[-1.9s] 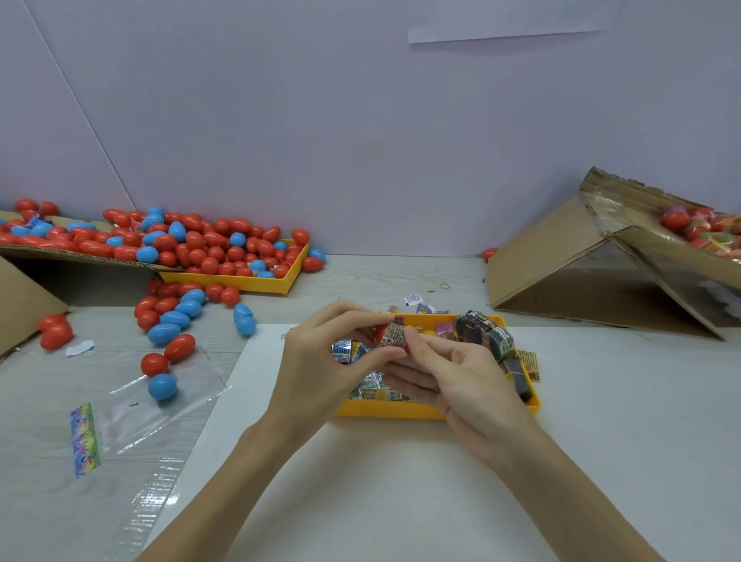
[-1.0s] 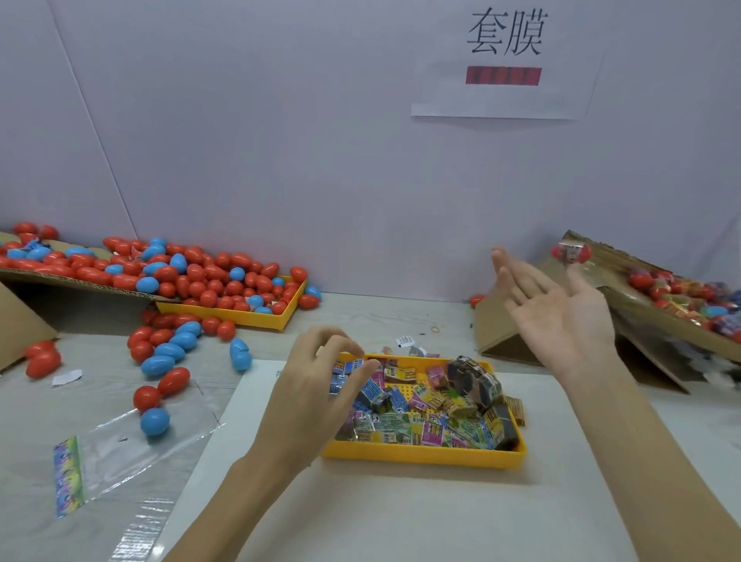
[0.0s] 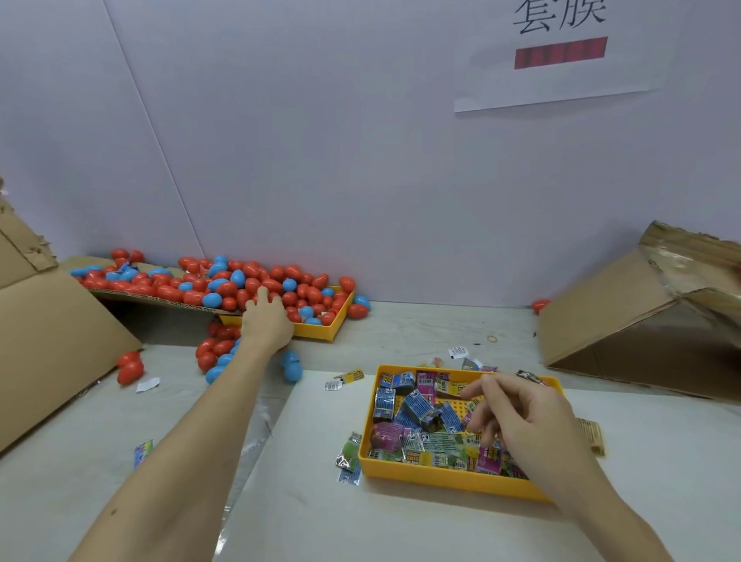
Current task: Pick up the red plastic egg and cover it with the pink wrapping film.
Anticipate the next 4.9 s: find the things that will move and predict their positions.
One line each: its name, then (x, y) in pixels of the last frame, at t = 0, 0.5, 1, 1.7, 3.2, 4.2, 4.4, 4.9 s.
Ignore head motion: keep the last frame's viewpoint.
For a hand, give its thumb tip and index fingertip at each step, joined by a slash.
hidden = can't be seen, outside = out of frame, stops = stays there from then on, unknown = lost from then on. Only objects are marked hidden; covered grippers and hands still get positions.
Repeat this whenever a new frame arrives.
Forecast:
red plastic egg: hidden (320, 314) (398, 371) (421, 390) (412, 401) (395, 396) (409, 407) (422, 392)
pink wrapping film: hidden hidden hidden (474, 410) (446, 392) (449, 390) (462, 387) (472, 384)
left hand: (281, 312)/(275, 303) (345, 316)/(335, 309) (413, 379)/(415, 346) (437, 399)/(433, 372) (449, 404)/(458, 406) (440, 393)/(434, 390) (461, 413)/(448, 409) (440, 389)/(443, 377)
right hand: (483, 378)/(462, 398) (483, 379)/(464, 398) (475, 407)/(459, 390) (477, 406)/(481, 407) (454, 388)/(438, 375) (451, 395)/(450, 395) (466, 382)/(462, 380) (472, 382)/(467, 380)

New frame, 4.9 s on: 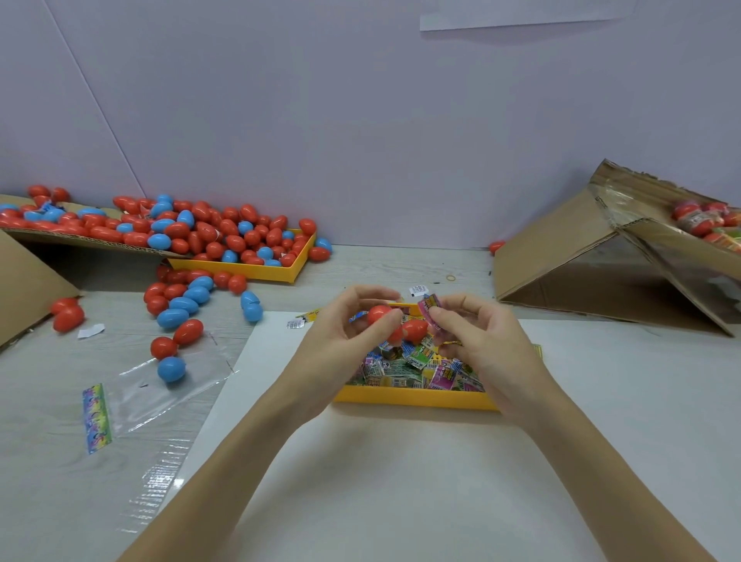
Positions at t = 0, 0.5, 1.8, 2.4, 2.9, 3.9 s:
red plastic egg: (383, 317) (401, 318) (395, 310) (374, 338) (375, 338) (392, 316)
pink wrapping film: (431, 311) (432, 301) (413, 310) (413, 335) (434, 302) (414, 318)
left hand: (400, 313)/(403, 303) (400, 313)/(411, 287) (391, 313)/(407, 292) (411, 327)/(405, 326) (384, 327)/(408, 312) (408, 328)/(398, 300)
right hand: (431, 308)/(426, 307) (440, 294)/(430, 300) (410, 319)/(410, 309) (408, 337)/(409, 339) (433, 302)/(431, 300) (419, 310)/(413, 309)

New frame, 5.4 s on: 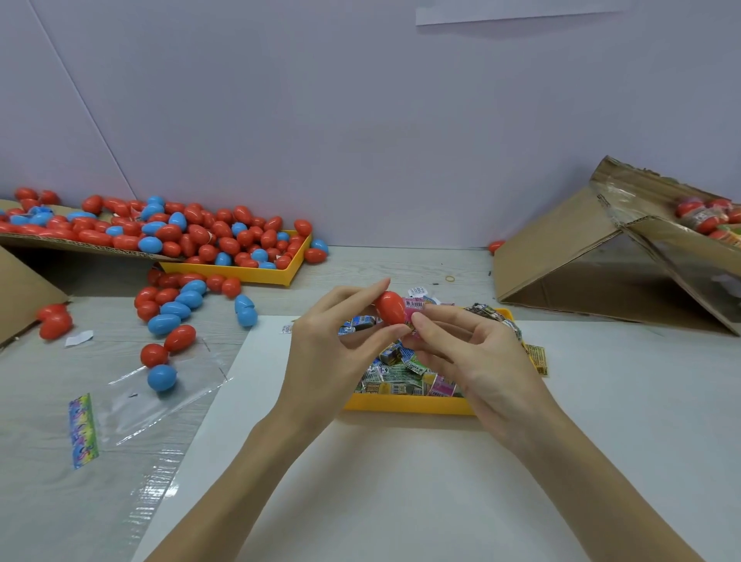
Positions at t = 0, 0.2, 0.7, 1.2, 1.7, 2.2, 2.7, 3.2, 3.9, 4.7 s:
red plastic egg: (393, 308) (393, 309) (393, 312) (394, 318) (394, 327) (395, 330) (393, 321) (399, 318) (406, 325) (412, 327)
pink wrapping film: (413, 311) (416, 305) (414, 308) (414, 311) (410, 315) (409, 316) (414, 316) (408, 329) (416, 333) (414, 327)
left hand: (401, 329)/(386, 273) (401, 329)/(387, 276) (403, 328)/(392, 289) (403, 335)/(392, 297) (408, 346)/(392, 310) (403, 346)/(394, 307) (400, 337)/(395, 289) (395, 329)/(394, 282) (392, 323)/(399, 293) (404, 324)/(411, 293)
right hand: (418, 316)/(413, 306) (417, 316)/(418, 305) (415, 318)/(416, 301) (419, 319)/(415, 306) (415, 319)/(407, 314) (414, 320)/(405, 316) (413, 319)/(409, 314) (416, 315)/(396, 320) (410, 316)/(387, 336) (414, 303)/(387, 324)

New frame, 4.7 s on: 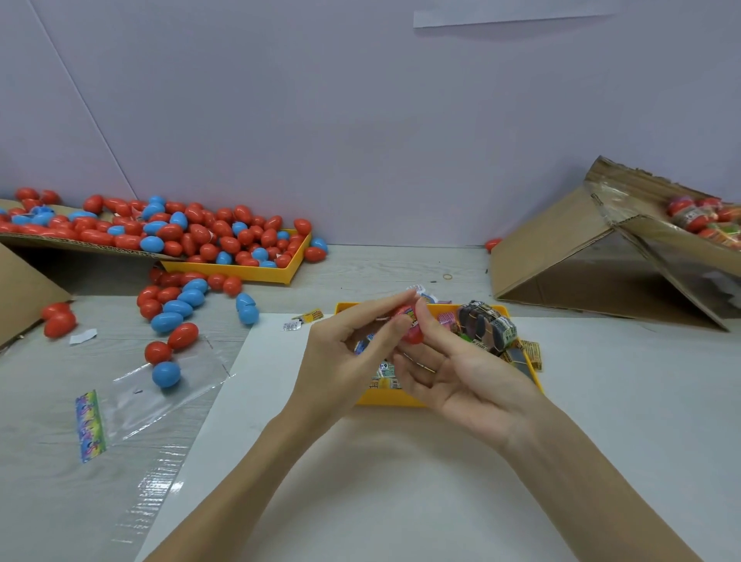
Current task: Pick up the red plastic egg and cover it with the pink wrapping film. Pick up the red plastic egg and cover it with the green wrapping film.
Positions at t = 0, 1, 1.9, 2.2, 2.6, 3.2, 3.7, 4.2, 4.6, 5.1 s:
red plastic egg: (411, 323) (556, 195) hidden hidden hidden hidden hidden hidden hidden hidden
pink wrapping film: (412, 323) (556, 195) hidden hidden hidden hidden hidden hidden hidden hidden
red plastic egg: hidden (416, 329) (412, 327) (391, 323) (383, 311) (380, 340) stops
green wrapping film: hidden hidden hidden hidden hidden hidden hidden (437, 319) (418, 322) (428, 333)
left hand: (403, 321)/(409, 290) (389, 311)/(388, 288) (386, 345)/(391, 325) (393, 335)/(401, 307) (379, 317)/(390, 294) (406, 338)/(400, 330) (413, 326)/(408, 334) (426, 333)/(422, 315) (416, 330)/(408, 327) (418, 343)/(407, 331)
right hand: (413, 300)/(386, 321) (555, 213)/(531, 199) (410, 334)/(411, 307) (419, 317)/(401, 324) (422, 341)/(420, 345) (428, 311)/(435, 327) (431, 309)/(432, 330) (438, 304)/(425, 336) (420, 315)/(404, 352) (427, 329)/(419, 326)

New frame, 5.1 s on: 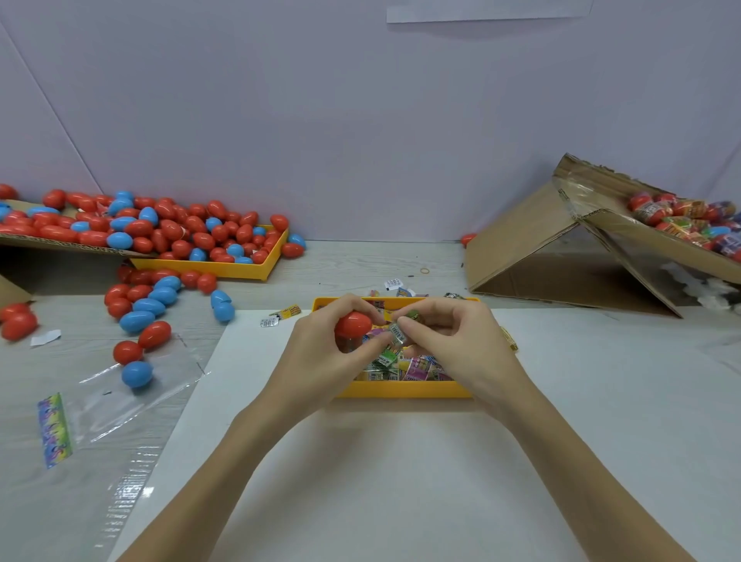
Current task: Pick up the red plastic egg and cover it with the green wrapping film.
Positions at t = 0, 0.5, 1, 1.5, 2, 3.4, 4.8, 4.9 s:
red plastic egg: (353, 326) (348, 327) (392, 334) (391, 336) (386, 331) (377, 311) (371, 310) (369, 309)
green wrapping film: (404, 324) (383, 321) (408, 311) (398, 317) (391, 310) (394, 296) (394, 305) (391, 304)
left hand: (394, 334)/(383, 323) (384, 331)/(377, 325) (401, 344)/(386, 305) (399, 343)/(392, 312) (393, 333)/(386, 315) (382, 310)/(383, 291) (374, 306)/(378, 291) (371, 304)/(375, 289)
right hand: (402, 321)/(395, 318) (392, 322)/(388, 314) (414, 303)/(412, 310) (404, 306)/(402, 313) (403, 304)/(398, 307) (402, 311)/(399, 296) (392, 321)/(376, 319) (391, 318)/(375, 316)

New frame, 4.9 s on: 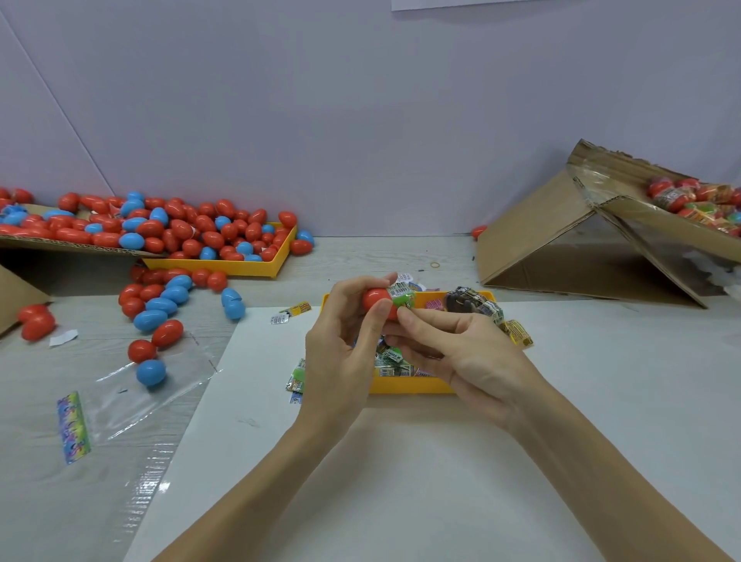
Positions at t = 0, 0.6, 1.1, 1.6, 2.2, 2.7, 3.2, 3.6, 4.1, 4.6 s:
red plastic egg: (379, 304) (385, 309) (374, 303) (389, 306) (397, 316) (405, 319) (393, 306) (492, 212) hidden hidden
green wrapping film: (402, 299) (408, 305) (392, 305) (404, 312) (411, 322) (416, 329) (389, 304) (494, 215) hidden hidden
left hand: (381, 299)/(384, 284) (372, 293)/(389, 295) (377, 294)/(385, 291) (398, 317)/(399, 281) (399, 328)/(395, 280) (403, 323)/(405, 280) (375, 295)/(389, 279) (331, 274)/(358, 259) (307, 269)/(317, 262) (242, 246)/(232, 224)
right hand: (401, 313)/(385, 311) (425, 284)/(414, 305) (399, 309)/(392, 319) (409, 301)/(396, 300) (405, 311)/(382, 321) (409, 302)/(386, 310) (415, 292)/(389, 306) (505, 221)/(468, 217) (470, 268)/(437, 271) (445, 287)/(415, 301)

